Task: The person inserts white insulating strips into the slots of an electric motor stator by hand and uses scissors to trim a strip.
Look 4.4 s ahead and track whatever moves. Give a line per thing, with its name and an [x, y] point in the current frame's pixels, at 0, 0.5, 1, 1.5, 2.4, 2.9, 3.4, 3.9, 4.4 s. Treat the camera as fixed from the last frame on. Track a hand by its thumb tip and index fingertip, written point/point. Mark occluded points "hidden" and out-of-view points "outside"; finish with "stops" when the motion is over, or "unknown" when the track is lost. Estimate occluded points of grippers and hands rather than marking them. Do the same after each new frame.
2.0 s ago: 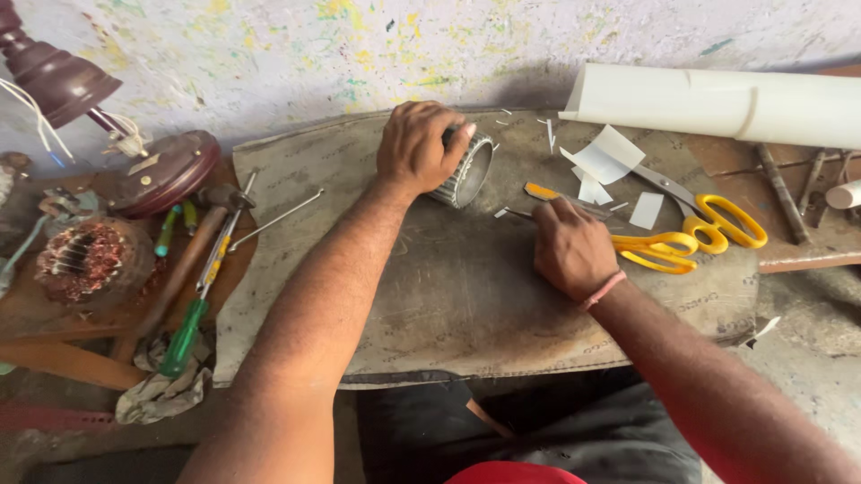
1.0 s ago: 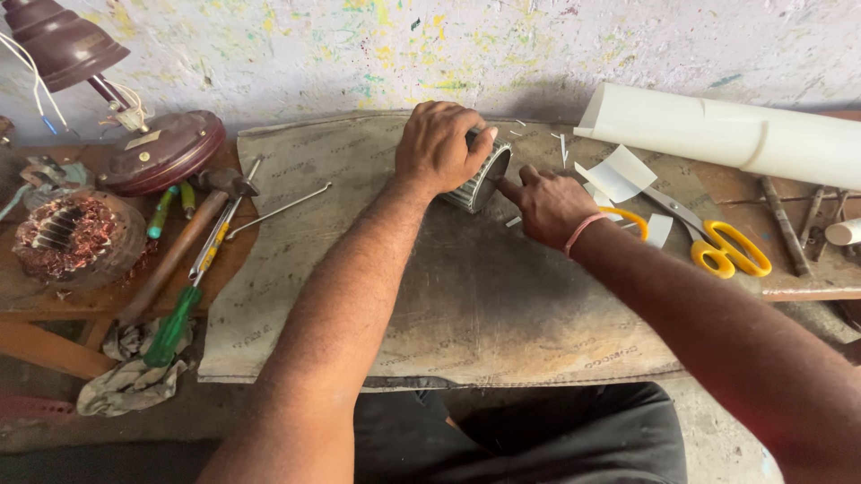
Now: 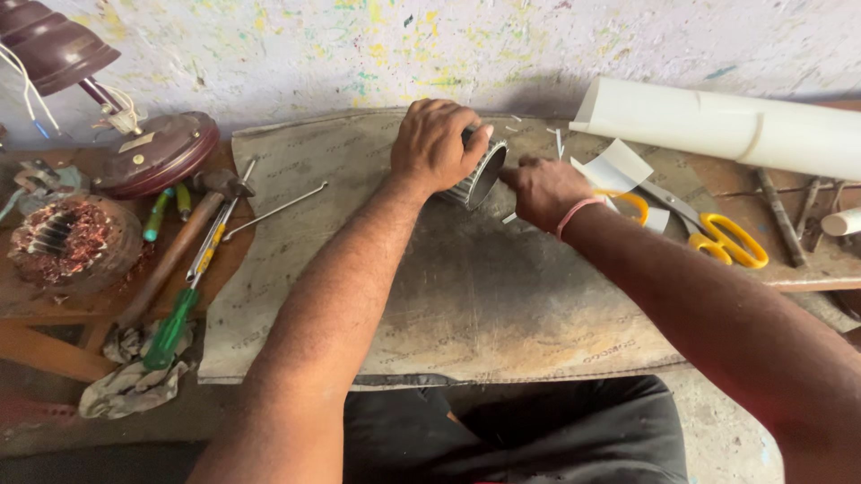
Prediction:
yellow-handled scissors: [608, 204] [610, 230] [611, 256] [604, 200] [597, 228] [594, 226] [592, 224] [588, 207] [589, 214]
left hand: [488, 128]/[474, 129] [487, 132]/[474, 130] [488, 133]/[474, 132] [498, 123]/[477, 129] [468, 141]/[458, 130] stops
right hand: [517, 199]/[499, 186] [502, 205]/[478, 198] [528, 196]/[525, 185] [517, 190]/[514, 179] [500, 202]/[496, 194] [492, 210]/[489, 206] [498, 203]/[494, 197] [501, 200]/[491, 193] [501, 201]/[492, 187]

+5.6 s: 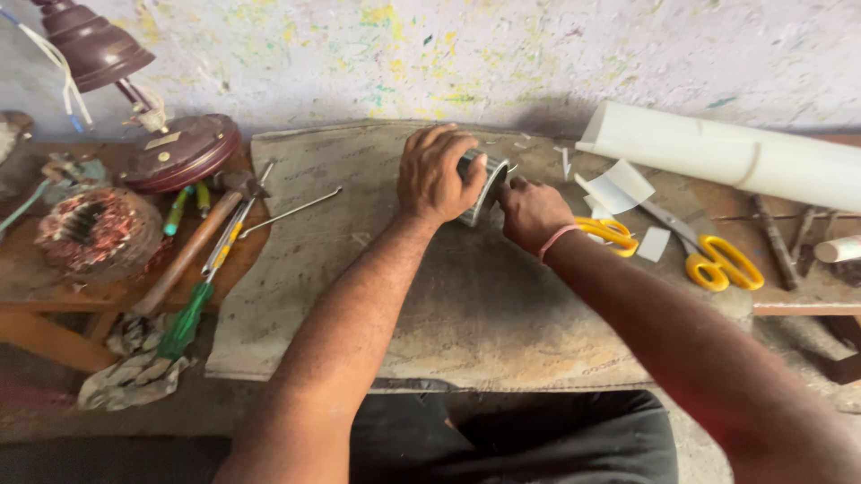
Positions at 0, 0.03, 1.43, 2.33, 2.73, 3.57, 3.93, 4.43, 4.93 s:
finned metal motor stator: [479, 187] [482, 183] [475, 187] [483, 176] [481, 175] [455, 193] [465, 179] [461, 169] [463, 169]
yellow-handled scissors: [595, 230] [595, 234] [595, 217] [652, 292] [652, 291] [653, 292] [640, 270] [593, 194] [584, 176]
left hand: [477, 154]/[469, 139] [477, 154]/[469, 139] [473, 156]/[467, 141] [484, 126]/[456, 152] [490, 116]/[468, 131] [469, 216]/[460, 153] [496, 160]/[476, 148] [500, 140]/[473, 132] [496, 140]/[472, 135]
right hand: [504, 211]/[496, 200] [501, 214]/[494, 204] [510, 206]/[503, 195] [566, 250]/[569, 246] [567, 248]/[571, 248] [567, 251]/[572, 249] [553, 236]/[547, 221] [514, 184]/[510, 177] [510, 175]/[499, 170]

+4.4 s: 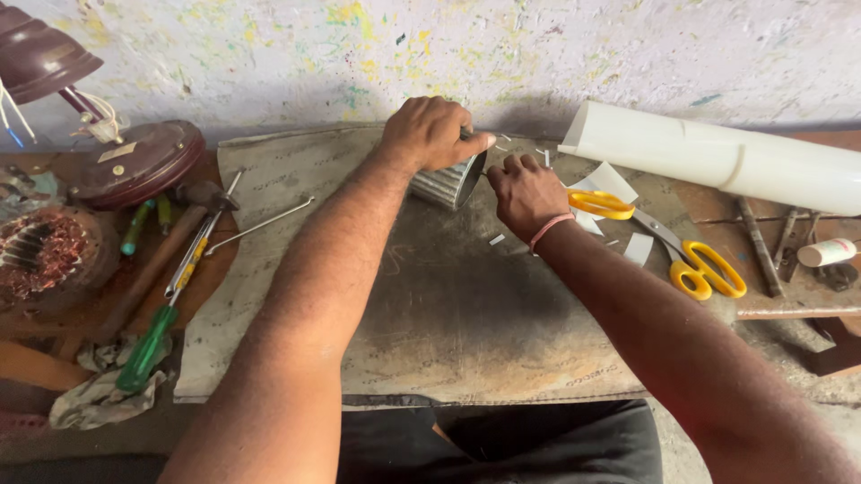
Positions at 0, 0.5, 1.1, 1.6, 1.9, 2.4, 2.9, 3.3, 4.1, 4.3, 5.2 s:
yellow-handled scissors: [585, 200] [575, 182] [563, 227] [565, 228] [565, 228] [569, 230] [562, 222] [556, 233] [562, 217] [564, 212] [566, 225]
left hand: [489, 144]/[461, 136] [484, 145]/[460, 139] [463, 174]/[440, 150] stops
right hand: [504, 190]/[499, 182] [499, 181]/[488, 175] [485, 218]/[473, 211] [481, 214]/[473, 207] [477, 218]/[473, 215] [481, 219]/[473, 216] [480, 220]/[468, 216] [476, 221]/[468, 217] [473, 219]/[470, 219] [487, 211]/[479, 207] [480, 214]/[476, 212]

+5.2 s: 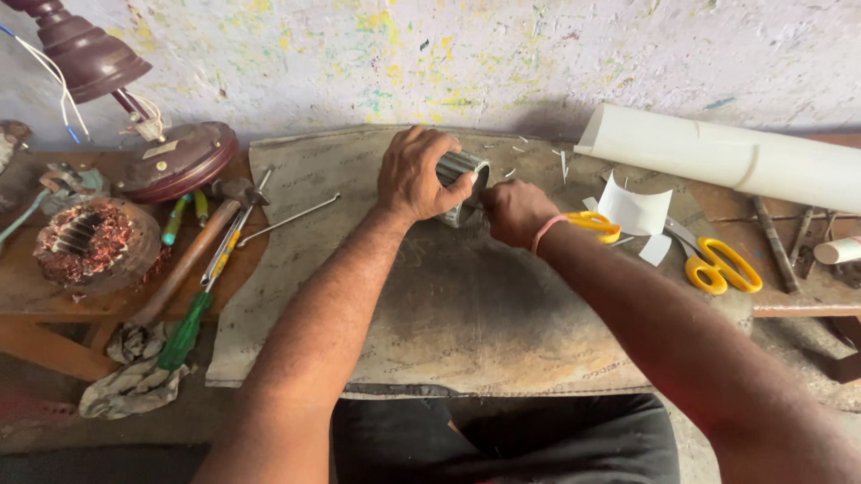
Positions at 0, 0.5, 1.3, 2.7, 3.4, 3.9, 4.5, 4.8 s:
finned metal motor stator: [456, 186] [454, 185] [441, 176] [459, 190] [471, 171] stops
yellow-handled scissors: [576, 222] [583, 230] [650, 293] [652, 297] [619, 225] [589, 217] [582, 224] [580, 226]
left hand: [472, 175]/[454, 151] [468, 174]/[449, 152] [401, 130]/[389, 150] [486, 162]/[463, 117] [500, 145]/[483, 131] [503, 152]/[483, 140] [500, 156]/[484, 138] [500, 161]/[487, 142]
right hand: [492, 211]/[488, 210] [488, 216]/[481, 216] [569, 264]/[565, 258] [565, 257]/[568, 255] [529, 185]/[539, 186] [510, 207]/[504, 201] [501, 207]/[496, 198] [501, 211]/[495, 201]

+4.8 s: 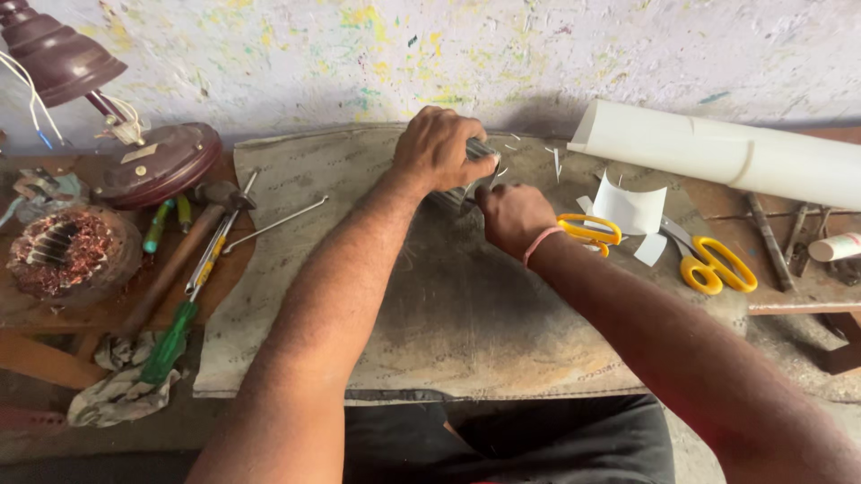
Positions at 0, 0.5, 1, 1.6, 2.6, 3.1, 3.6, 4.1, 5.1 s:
finned metal motor stator: [463, 175] [461, 180] [462, 182] [460, 182] [495, 181] [446, 176] [478, 217] [458, 230] [477, 175]
yellow-handled scissors: [572, 227] [580, 220] [579, 227] [599, 241] [743, 269] [749, 264] stops
left hand: [491, 161]/[477, 141] [489, 162]/[476, 143] [487, 166]/[475, 145] [483, 170]/[473, 145] [521, 154]/[497, 140] [420, 133]/[413, 154] [455, 279]/[519, 189] [443, 263]/[510, 208] [462, 229]/[437, 125]
right hand: [492, 211]/[486, 201] [500, 197]/[499, 187] [501, 203]/[495, 195] [476, 221]/[488, 218] [656, 229]/[662, 218] [603, 254]/[605, 240] [603, 258]/[607, 244] [609, 259]/[613, 258] [612, 256]/[614, 255]

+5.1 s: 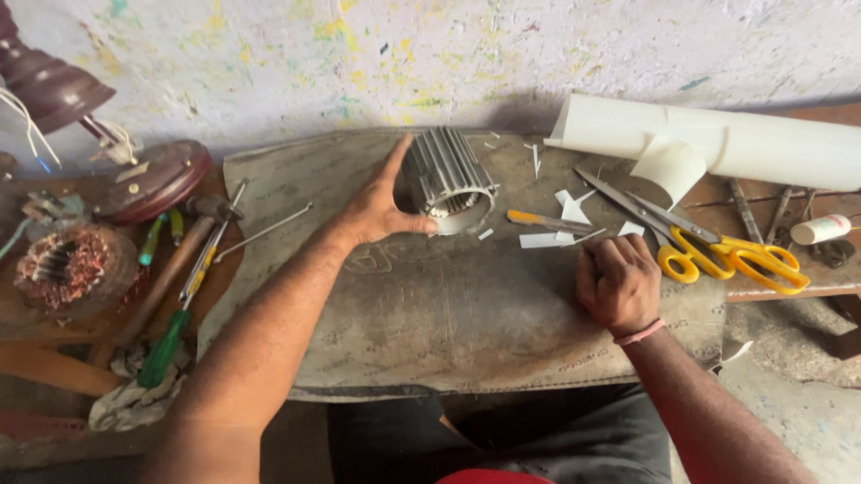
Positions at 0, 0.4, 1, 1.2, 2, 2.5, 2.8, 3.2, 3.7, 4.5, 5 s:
white insulating strip: [573, 208] [573, 208] hidden hidden [503, 272] [522, 279] [522, 277] [522, 275] [519, 276] stops
left hand: [437, 235]/[407, 135] [449, 216]/[429, 137] [567, 202]/[566, 197] [576, 199]/[571, 192] [489, 246]/[492, 244] [503, 251]/[507, 232] [510, 252]/[501, 219] [509, 251]/[503, 218] [503, 252]/[501, 222] [494, 259]/[503, 250] [485, 265]/[494, 257]
right hand: [586, 251]/[588, 250] [586, 248]/[588, 247] [595, 245]/[595, 243] [595, 246]/[594, 245] [550, 258]/[547, 247] [529, 266]/[524, 251] [520, 254]/[516, 243] [519, 262]/[514, 242] [516, 262]/[511, 249] [533, 267]/[531, 258] [641, 204]/[646, 189]

